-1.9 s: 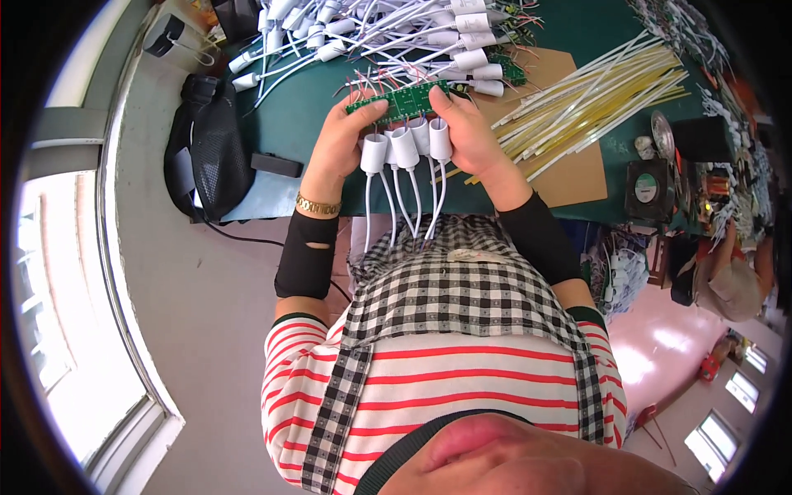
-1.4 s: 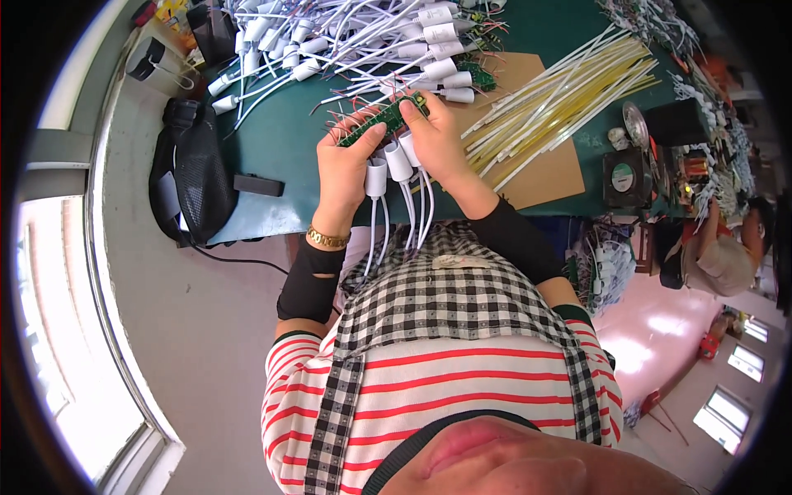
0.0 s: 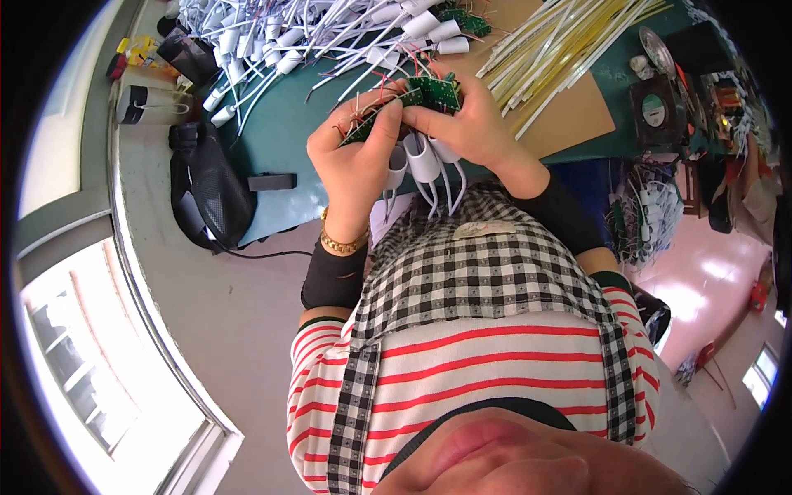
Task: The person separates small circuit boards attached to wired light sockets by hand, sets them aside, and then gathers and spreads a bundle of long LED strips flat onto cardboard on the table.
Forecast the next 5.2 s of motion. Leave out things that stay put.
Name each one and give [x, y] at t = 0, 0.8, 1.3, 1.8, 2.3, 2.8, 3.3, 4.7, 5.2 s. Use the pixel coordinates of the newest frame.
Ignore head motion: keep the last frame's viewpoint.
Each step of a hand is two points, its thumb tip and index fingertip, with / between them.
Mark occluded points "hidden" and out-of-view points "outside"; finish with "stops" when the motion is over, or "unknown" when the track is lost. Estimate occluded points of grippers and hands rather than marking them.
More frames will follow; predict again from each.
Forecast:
short green circuit board strip with white wired sockets: [411, 127] [424, 141] [423, 140] [427, 138] [432, 136] [424, 132] [445, 109] hidden hidden
left hand: [397, 103]/[394, 89] [399, 108]/[406, 98] [376, 94]/[403, 70] [396, 118]/[370, 135] [400, 112]/[378, 147] [395, 123]/[361, 84] [460, 170]/[449, 144] unknown
right hand: [405, 117]/[404, 92] [410, 130]/[402, 111] [405, 125]/[398, 104] [413, 134]/[409, 104] [407, 132]/[406, 110] [408, 120]/[418, 78] [451, 73]/[452, 35] [515, 158]/[509, 147] [649, 251]/[656, 262]

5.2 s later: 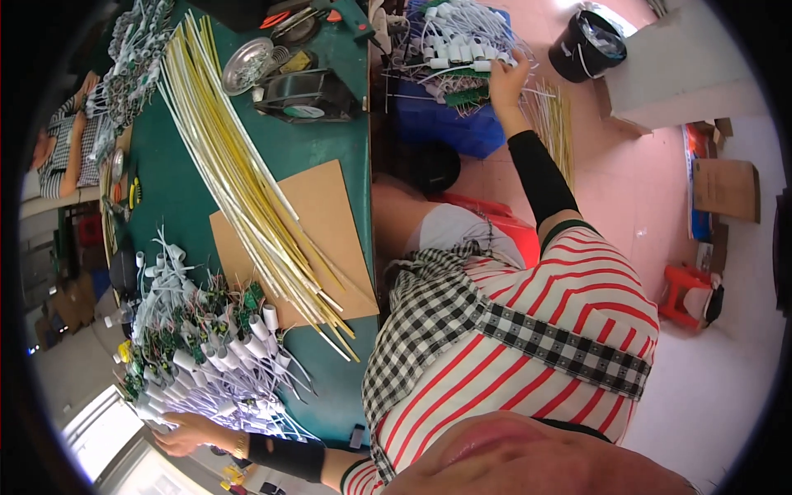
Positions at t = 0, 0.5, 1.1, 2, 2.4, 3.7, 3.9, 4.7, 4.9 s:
long green circuit board strip with white wired sockets: [460, 52] [463, 59] [469, 53] [425, 334] [369, 376] [354, 410] [355, 427] stops
small circuit board piece with two white sockets: hidden hidden hidden hidden hidden [315, 356] [305, 348] [299, 352] [326, 360]
left hand: [160, 413]/[152, 431] [244, 404]/[239, 399] [286, 386]/[279, 380] [418, 360]/[392, 325] [350, 416]/[334, 385] [351, 424]/[344, 416] [309, 433]/[299, 454] [271, 365]/[262, 359] [279, 363]/[252, 370]
right hand: [492, 65]/[506, 54] [502, 77]/[508, 76] [501, 52]/[504, 53] [413, 393]/[349, 401] [321, 280]/[279, 295] [285, 363]/[292, 361] [274, 350]/[281, 356] [285, 361]/[277, 357] [290, 357]/[274, 353]

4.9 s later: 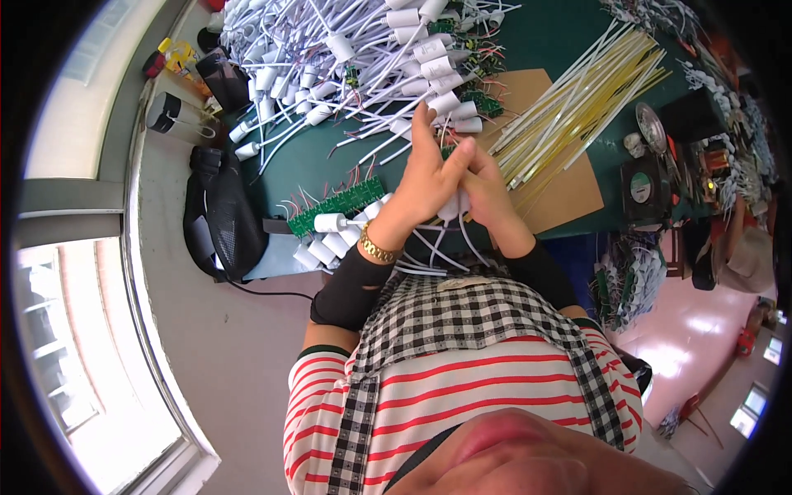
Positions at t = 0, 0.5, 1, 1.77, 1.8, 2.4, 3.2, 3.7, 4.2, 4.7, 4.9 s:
long green circuit board strip with white wired sockets: [340, 223] [340, 223] [340, 223] [337, 216] [335, 219] [367, 224] [355, 203] [355, 203] [355, 203] [378, 196] [385, 199]
small circuit board piece with two white sockets: [453, 192] [512, 88] outside hidden hidden hidden hidden hidden hidden hidden hidden
left hand: [467, 144]/[426, 106] [476, 111]/[481, 119] outside [295, 209]/[279, 215] [298, 212]/[281, 214] [331, 225]/[344, 195] [372, 177]/[343, 147] [449, 170]/[431, 132] [444, 173]/[384, 127] [352, 184]/[348, 191] [339, 177]/[347, 173]
right hand: [459, 154]/[451, 135] [555, 98]/[520, 70] [440, 196]/[429, 191] [384, 173]/[375, 161] [383, 179]/[374, 163] [398, 184]/[385, 181] [442, 160]/[422, 154] [435, 183]/[422, 171] [444, 206]/[425, 177] [407, 168]/[407, 156] [410, 161]/[408, 154]

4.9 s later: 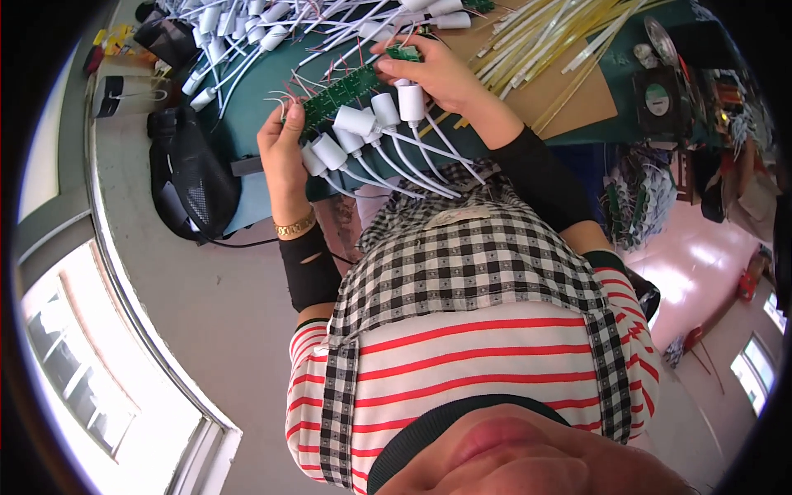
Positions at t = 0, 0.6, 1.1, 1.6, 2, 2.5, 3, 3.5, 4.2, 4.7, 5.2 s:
long green circuit board strip with white wired sockets: [354, 119] [367, 109] [360, 114] [362, 107] [360, 113] [373, 116] [370, 106] [386, 100] [383, 113] [388, 106] [418, 93]
left hand: [296, 106]/[306, 98] [339, 99]/[337, 83] [332, 93]/[331, 83] [337, 87]/[325, 81] [325, 85]/[325, 75] [353, 86]/[337, 83] [340, 91]/[357, 44] [354, 70]/[349, 46] [332, 72]/[365, 62] [359, 69]/[352, 45] [377, 59]/[377, 36]
right hand: [378, 70]/[375, 62] [377, 70]/[374, 65] [365, 82]/[361, 69] [357, 84]/[362, 69] [352, 97]/[347, 69] [361, 89]/[363, 69] [365, 90]/[360, 64] [370, 81]/[371, 61] [370, 101]/[370, 82] [378, 82]/[375, 64] [394, 79]/[394, 62]

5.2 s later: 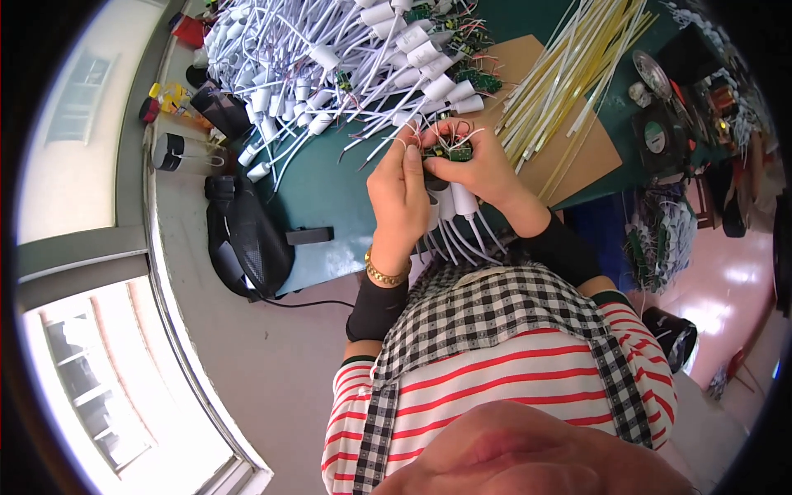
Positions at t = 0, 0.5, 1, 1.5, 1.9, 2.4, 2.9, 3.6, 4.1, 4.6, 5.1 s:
long green circuit board strip with white wired sockets: [448, 179] [441, 178] [438, 140] [321, 105] [316, 133] stops
left hand: [414, 148]/[412, 126] [433, 200]/[366, 131] [465, 207]/[458, 174] [319, 149]/[303, 142] [335, 153]/[296, 134] [549, 210]/[551, 182] [555, 209]/[562, 181] [555, 200]/[547, 199] [542, 123]/[537, 127] [461, 111]/[484, 139] [522, 84]/[506, 60]
right hand: [429, 163]/[427, 148] [434, 168]/[428, 133] [433, 107]/[438, 80] [392, 84]/[382, 49] [572, 42]/[565, 25] [562, 25]/[570, 27] [587, 28]/[582, 13] [604, 45]/[603, 47] [533, 3]/[542, 7] [500, 117]/[483, 111] [579, 115]/[580, 102]

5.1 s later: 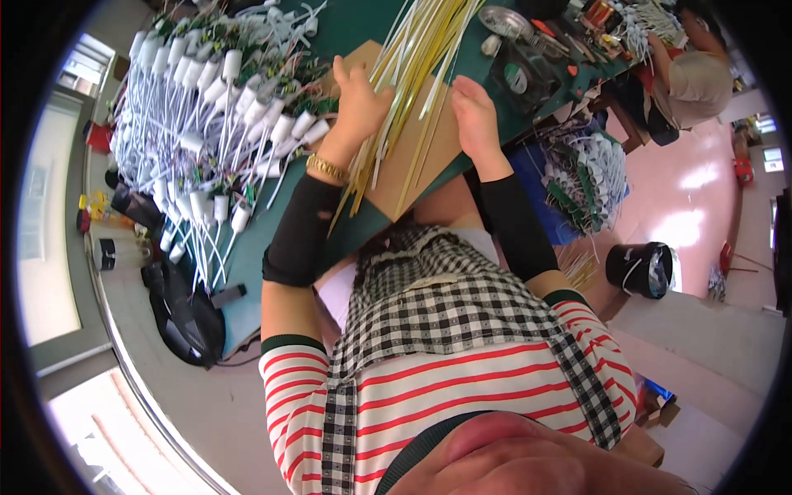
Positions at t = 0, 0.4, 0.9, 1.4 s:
bundle of long yellow and white LED strips: [411, 68] [422, 51] [417, 62] [385, 81]
left hand: [385, 86]/[364, 68] [427, 48]/[397, 44] [431, 60]/[417, 66] [401, 77]/[387, 82]
right hand: [453, 94]/[452, 80] [428, 61]/[425, 61] [420, 50]/[416, 52] [402, 61]/[387, 80]

